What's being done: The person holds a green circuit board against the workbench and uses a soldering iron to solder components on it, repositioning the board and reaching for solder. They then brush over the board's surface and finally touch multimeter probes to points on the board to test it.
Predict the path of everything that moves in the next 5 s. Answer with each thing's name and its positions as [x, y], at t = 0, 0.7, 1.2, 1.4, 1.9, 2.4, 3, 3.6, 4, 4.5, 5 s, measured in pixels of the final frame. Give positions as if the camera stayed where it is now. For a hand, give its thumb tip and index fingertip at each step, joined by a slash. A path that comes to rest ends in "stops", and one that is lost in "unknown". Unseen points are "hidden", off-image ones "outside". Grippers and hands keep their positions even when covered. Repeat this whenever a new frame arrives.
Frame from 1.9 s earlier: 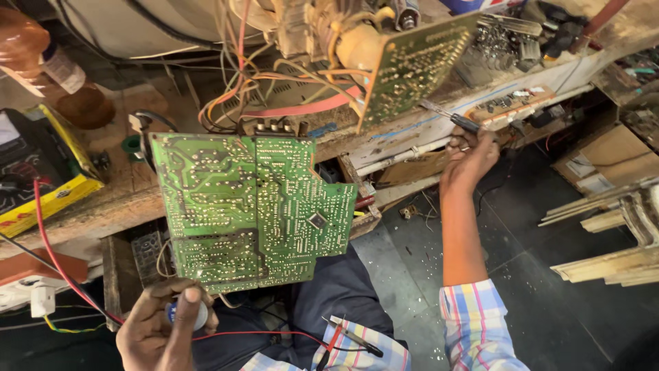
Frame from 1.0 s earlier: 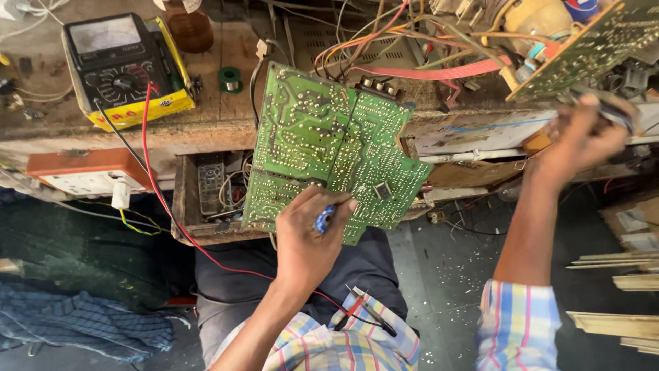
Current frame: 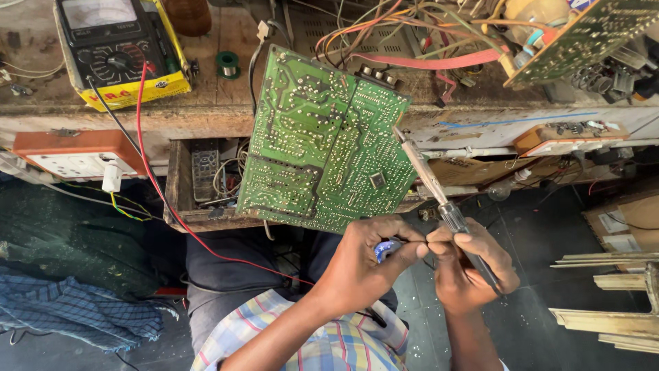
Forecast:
black-handled soldering iron: [450, 211] [480, 205] [461, 224] [459, 222] [448, 218] [436, 224] [407, 229] [402, 231] [407, 235] [410, 232] [441, 237]
blue solder wire spool: [387, 250] [376, 225] [356, 189] [356, 188] [350, 184] [356, 186] [347, 196] [328, 201] [331, 205] [331, 201] [338, 206]
left hand: [423, 251]/[423, 247] [402, 214]/[399, 211] [375, 175]/[373, 173] [376, 172]/[373, 172] [368, 168]/[365, 170] [370, 171]/[369, 167] [360, 182]/[360, 174] [340, 184]/[340, 179] [346, 188]/[344, 181] [347, 184]/[344, 180] [357, 189]/[357, 182]
right hand: [436, 237]/[462, 234] [464, 235]/[485, 216] [478, 247]/[496, 230] [472, 243]/[490, 228] [458, 237]/[474, 221] [443, 239]/[459, 226] [411, 248]/[421, 235] [406, 246]/[428, 233] [411, 249]/[433, 237] [413, 247]/[436, 232] [453, 257]/[474, 242]

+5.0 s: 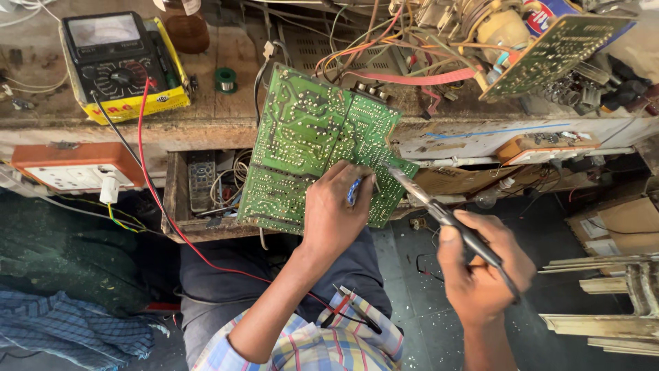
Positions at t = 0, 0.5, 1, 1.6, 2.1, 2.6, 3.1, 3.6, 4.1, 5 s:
black-handled soldering iron: [441, 213] [458, 195] [446, 193] [442, 198] [450, 200] [445, 202] [440, 201] [458, 198] [422, 204] [428, 217]
blue solder wire spool: [353, 192] [213, 166] [222, 175] [231, 174] [235, 173] [237, 174] [245, 171] [247, 172] [248, 172] [241, 174]
left hand: [369, 177]/[369, 171] [229, 142]/[228, 143] [231, 154]/[231, 157] [249, 155]/[250, 158] [252, 156]/[253, 158] [255, 154]/[256, 157] [261, 153]/[261, 157] [262, 154]/[262, 157] [263, 154]/[263, 156] [253, 153]/[257, 158]
right hand: [451, 229]/[468, 216] [485, 199]/[479, 199] [473, 195]/[464, 196] [468, 202]/[454, 201] [479, 205]/[468, 202] [469, 210]/[463, 204] [469, 206]/[455, 206] [485, 207]/[477, 200] [454, 203]/[441, 205] [433, 233]/[433, 230]

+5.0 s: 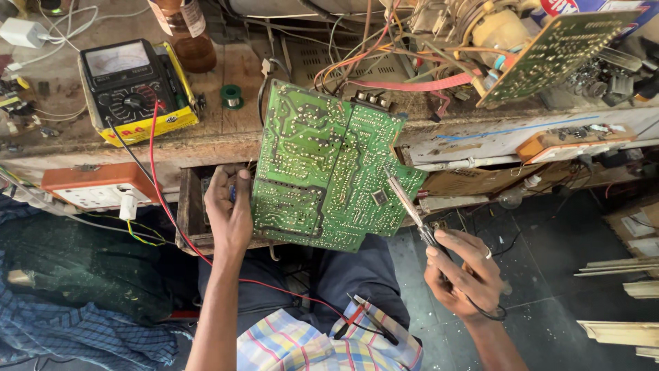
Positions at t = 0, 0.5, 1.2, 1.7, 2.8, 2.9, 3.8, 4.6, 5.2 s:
green circuit board: [332, 167] [331, 166] [331, 167] [323, 168] [318, 169] stops
black-handled soldering iron: [427, 235] [422, 233] [467, 211] [459, 193] [461, 181] [452, 185] [454, 200] [452, 200] [436, 215]
left hand: [244, 171]/[250, 175] [245, 174]/[248, 172] [243, 171]/[247, 172] [238, 174]/[240, 173] [235, 175]/[238, 175] stops
right hand: [433, 252]/[431, 249] [427, 249]/[420, 247] [499, 217]/[488, 212] [495, 191]/[475, 198] [499, 174]/[480, 180] [487, 167]/[470, 176] [482, 204]/[476, 197] [480, 208]/[474, 197] [456, 228]/[466, 210]

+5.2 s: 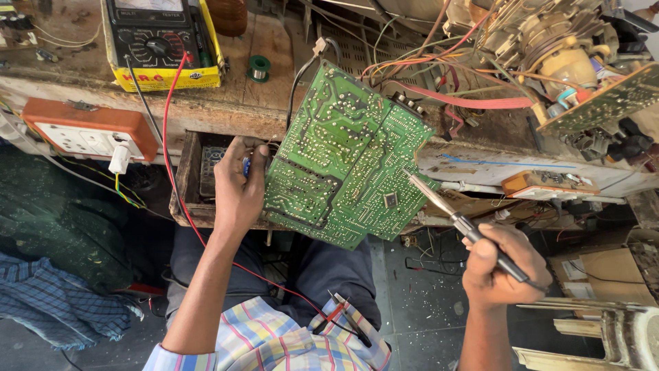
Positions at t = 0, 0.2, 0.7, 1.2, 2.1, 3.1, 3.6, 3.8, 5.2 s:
green circuit board: [350, 160] [350, 160] [350, 159] [350, 160] [351, 162] [362, 186] stops
black-handled soldering iron: [464, 226] [469, 224] [474, 193] [487, 201] [484, 194] [518, 211] [508, 201] [503, 201] [504, 255]
blue solder wire spool: [247, 166] [247, 166] [246, 166] [251, 168] [253, 167] [277, 170] stops
left hand: [263, 147]/[265, 149] [263, 147]/[265, 149] [262, 146]/[264, 148] [266, 150]/[268, 149] [269, 149]/[272, 150] [287, 150]/[284, 151] stops
right hand: [486, 240]/[491, 226] [494, 235]/[495, 223] [509, 186]/[490, 196] [530, 201]/[504, 218] [514, 187]/[489, 201] [569, 199]/[555, 205] [556, 187]/[543, 196] [549, 188]/[534, 195] [544, 262]/[538, 253]

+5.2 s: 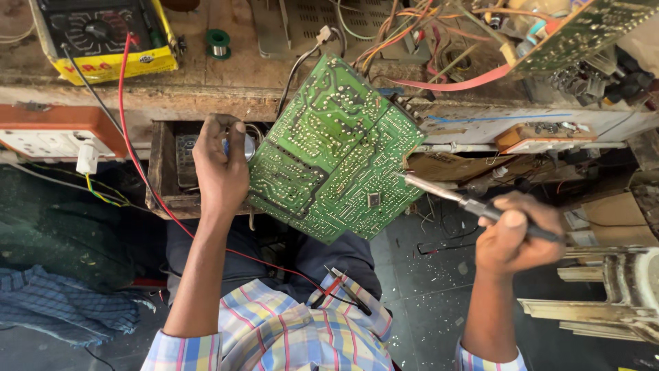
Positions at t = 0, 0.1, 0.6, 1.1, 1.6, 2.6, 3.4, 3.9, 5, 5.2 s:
green circuit board: [336, 153] [337, 153] [337, 154] [336, 154] [321, 141] [302, 134] stops
black-handled soldering iron: [478, 208] [465, 222] [451, 230] [498, 221] [444, 177] [517, 72] [454, 232] [424, 241] [410, 229] [407, 228]
blue solder wire spool: [236, 147] [237, 146] [240, 147] [239, 147] [218, 126] [260, 208] [326, 210] [328, 206] [326, 198] [326, 197]
left hand: [240, 123]/[241, 127] [242, 123]/[243, 127] [245, 125]/[246, 129] [245, 125]/[247, 129] [224, 103]/[223, 103] [282, 191]/[278, 186] [343, 194]/[342, 192] [344, 191]/[342, 189] [340, 183]/[338, 181] [340, 184]/[338, 182]
right hand: [516, 211]/[513, 203] [496, 235]/[499, 217] [471, 250]/[482, 233] [522, 257]/[534, 237] [411, 186]/[438, 169] [512, 68]/[506, 78] [467, 254]/[483, 238] [431, 256]/[448, 241] [413, 243]/[434, 230] [411, 243]/[432, 228]

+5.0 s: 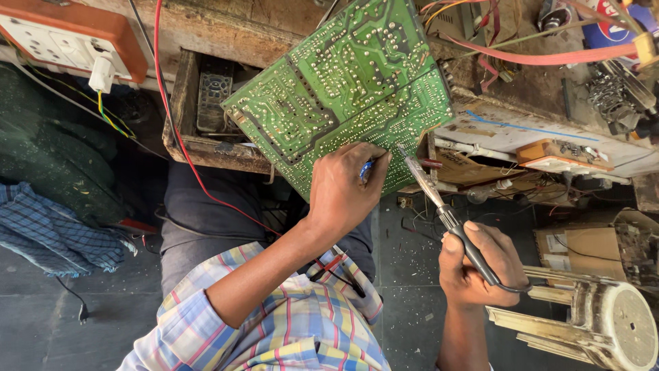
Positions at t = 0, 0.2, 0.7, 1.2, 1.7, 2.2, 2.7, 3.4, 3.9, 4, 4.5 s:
black-handled soldering iron: [450, 218] [447, 217] [445, 214] [439, 213] [448, 202] [457, 202] [455, 205] [472, 204] [626, 235] outside [613, 171]
blue solder wire spool: [367, 169] [366, 169] [366, 169] [367, 167] [369, 166] [368, 166] [367, 165] [378, 170] [529, 138] [572, 108] [559, 89]
left hand: [386, 157]/[383, 155] [385, 157]/[382, 155] [386, 158]/[383, 154] [388, 161]/[387, 155] [384, 159]/[384, 153] [386, 158]/[385, 152] [386, 159]/[386, 152] [400, 160]/[396, 156] [554, 142]/[542, 133] [595, 116]/[587, 111] [586, 96]/[581, 87]
right hand: [451, 233]/[476, 223] [449, 232]/[473, 222] [449, 230]/[470, 220] [443, 224]/[466, 217] [449, 209]/[475, 201] [463, 210]/[482, 200] [463, 215]/[483, 206] [480, 210]/[496, 204] [632, 250]/[647, 242] outside [600, 174]/[608, 170]

